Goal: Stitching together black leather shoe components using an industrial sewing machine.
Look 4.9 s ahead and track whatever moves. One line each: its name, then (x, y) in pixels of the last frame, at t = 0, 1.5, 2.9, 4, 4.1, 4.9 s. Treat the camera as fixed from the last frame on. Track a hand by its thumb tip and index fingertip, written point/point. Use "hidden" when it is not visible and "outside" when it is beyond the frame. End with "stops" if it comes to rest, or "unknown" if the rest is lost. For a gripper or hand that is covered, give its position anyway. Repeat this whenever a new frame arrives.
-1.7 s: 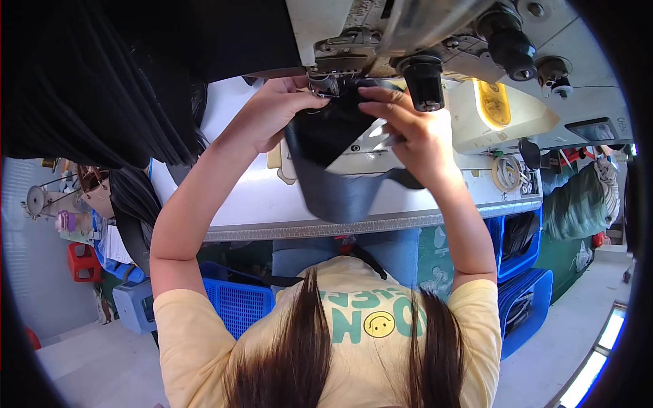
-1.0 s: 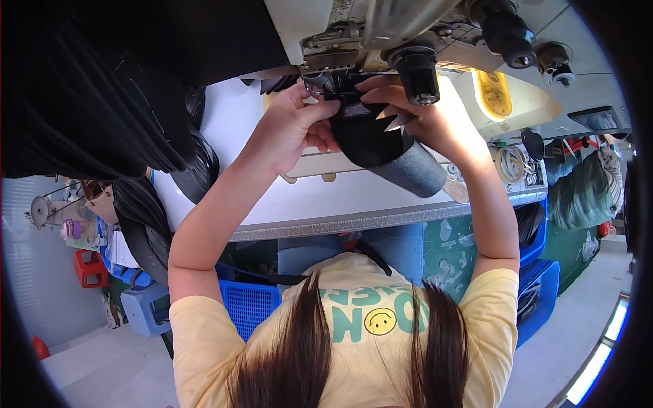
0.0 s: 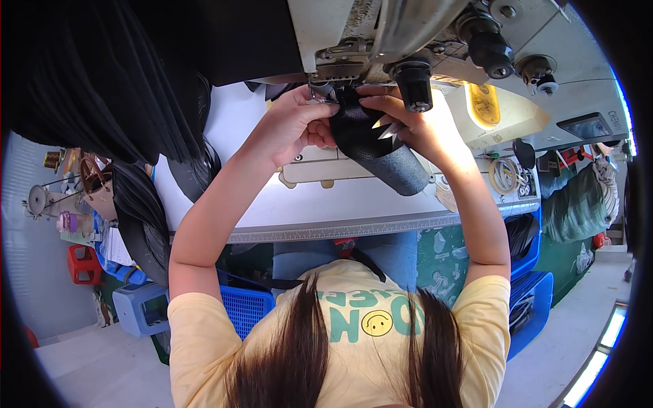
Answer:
metal thread snips: (393, 126) (363, 186) (387, 179) (333, 188) (352, 194) (387, 152)
black leather shoe upper: (375, 145) (155, 257) hidden hidden hidden hidden
black leather shoe upper: hidden hidden (186, 142) (278, 211) (307, 194) (346, 199)
left hand: (333, 104)/(333, 103) (87, 269)/(92, 222) (178, 130)/(187, 134) (250, 250)/(258, 232) (234, 224)/(218, 203) (326, 166)/(324, 158)
right hand: (401, 120)/(371, 102) (352, 195)/(348, 195) (374, 182)/(366, 181) (302, 186)/(303, 167) (332, 177)/(327, 166) (347, 167)/(352, 162)

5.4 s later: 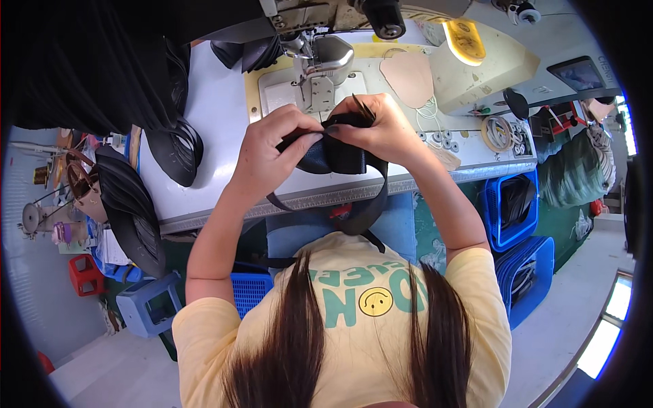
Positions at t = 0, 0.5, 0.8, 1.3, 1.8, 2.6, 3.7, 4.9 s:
metal thread snips: (364, 111) (363, 118) (355, 96) (407, 61) (389, 87) (355, 138) (361, 91) (380, 73)
black leather shoe upper: (339, 161) (330, 166) (318, 150) (331, 105) (329, 101) (301, 106) (333, 108) (357, 93)
left hand: (313, 135)/(318, 128) (321, 128)/(316, 128) (308, 111)/(304, 110) (301, 64)/(300, 55) (302, 67)/(300, 63) (297, 67)/(301, 59) (301, 62)/(305, 53) (307, 61)/(311, 58)
right hand: (333, 132)/(335, 125) (330, 137)/(334, 131) (322, 119)/(323, 111) (368, 68)/(367, 57) (370, 64)/(366, 56) (340, 118)/(324, 89) (378, 83)/(345, 64) (376, 68)/(349, 58)

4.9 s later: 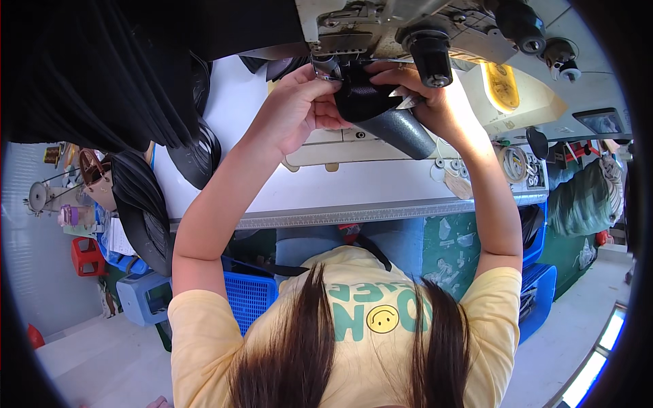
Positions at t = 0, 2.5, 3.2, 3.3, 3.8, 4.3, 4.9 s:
metal thread snips: (407, 98) (391, 161) (393, 165) (393, 165) (334, 156) (379, 173) (380, 129)
black leather shoe upper: hidden hidden (186, 134) (179, 150) (278, 198) (338, 195) (346, 174)
right hand: (403, 92)/(378, 79) (372, 173)/(365, 171) (374, 175)/(367, 173) (373, 175)/(365, 173) (295, 169)/(299, 133) (360, 148)/(355, 135) (354, 144)/(354, 137)

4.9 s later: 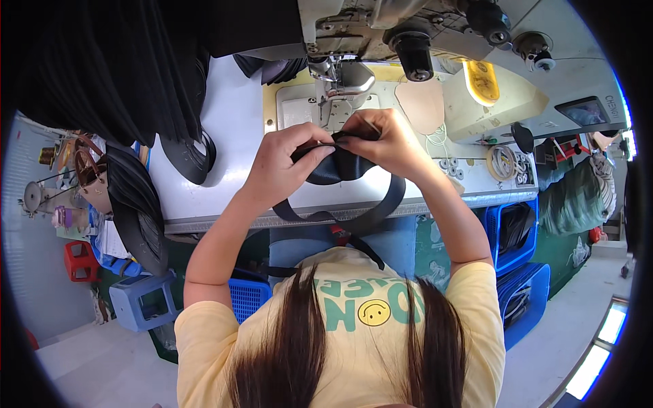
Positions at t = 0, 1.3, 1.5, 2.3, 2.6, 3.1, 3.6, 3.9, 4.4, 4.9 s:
metal thread snips: (371, 129) hidden hidden (352, 156) (370, 135) (382, 110) (392, 109) (398, 107) (398, 104) (392, 124)
black leather shoe upper: (340, 171) (348, 126) (347, 125) (326, 123) (324, 126) (342, 130) (363, 119) (370, 119) (369, 115) (361, 122)
left hand: (327, 150)/(327, 143) (324, 82)/(325, 74) (323, 84)/(325, 75) (325, 84)/(329, 70) (320, 84)/(325, 77) (323, 84)/(330, 78) (329, 87)/(331, 79) (335, 88)/(336, 78) (333, 85)/(337, 77) (325, 104)/(324, 103)
right hand: (347, 143)/(347, 137) (380, 93)/(389, 90) (379, 95)/(388, 92) (354, 137)/(341, 108) (378, 124)/(354, 101) (395, 102)/(366, 84) (394, 107)/(369, 91) (389, 106)/(370, 89) (384, 100)/(369, 85) (385, 113)/(370, 93)

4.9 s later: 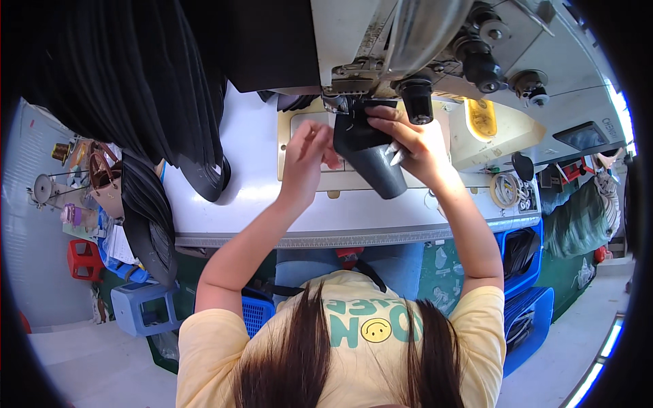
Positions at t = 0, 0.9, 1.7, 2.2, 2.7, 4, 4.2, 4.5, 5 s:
metal thread snips: (396, 153) (367, 205) (376, 199) (382, 196) (388, 193) (448, 82) (466, 73) (462, 80) hidden
bundle of black leather uppers: (128, 87) (128, 87) (185, 66) (159, 187) (159, 244) (273, 324) (276, 327) (267, 336) hidden
right hand: (390, 143)/(376, 124) (350, 220)/(348, 218) (359, 213)/(352, 211) (362, 208)/(355, 207) (368, 207)/(362, 206) (429, 57)/(420, 54) (450, 50)/(442, 48) (451, 56)/(442, 53) (418, 85)/(412, 81)

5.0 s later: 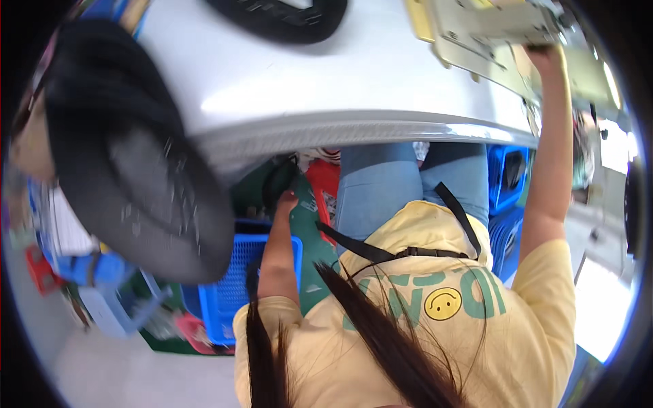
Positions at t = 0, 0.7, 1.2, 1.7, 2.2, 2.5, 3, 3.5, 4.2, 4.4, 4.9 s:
metal thread snips: hidden hidden hidden hidden hidden hidden (523, 28) (524, 27) (508, 72) (501, 75) (566, 110)
black leather shoe upper: (280, 182) hidden hidden hidden (300, 185) (306, 211) hidden hidden hidden hidden hidden
black leather shoe upper: hidden hidden hidden hidden hidden hidden hidden hidden (231, 6) (386, 6) (566, 111)
left hand: (296, 195)/(297, 194) (425, 134)/(423, 132) (438, 142)/(439, 139) (401, 163)/(402, 159) (299, 193)/(299, 187) (312, 225)/(319, 212) unknown
right hand: (551, 28)/(541, 19) (559, 44)/(547, 32) (561, 47)/(548, 35) (562, 47)/(550, 37) (549, 40)/(542, 29) (526, 29)/(521, 20) (515, 18)/(511, 14) (520, 19)/(513, 22) (499, 64)/(489, 69) (488, 75)/(486, 44) (556, 88)/(570, 80)

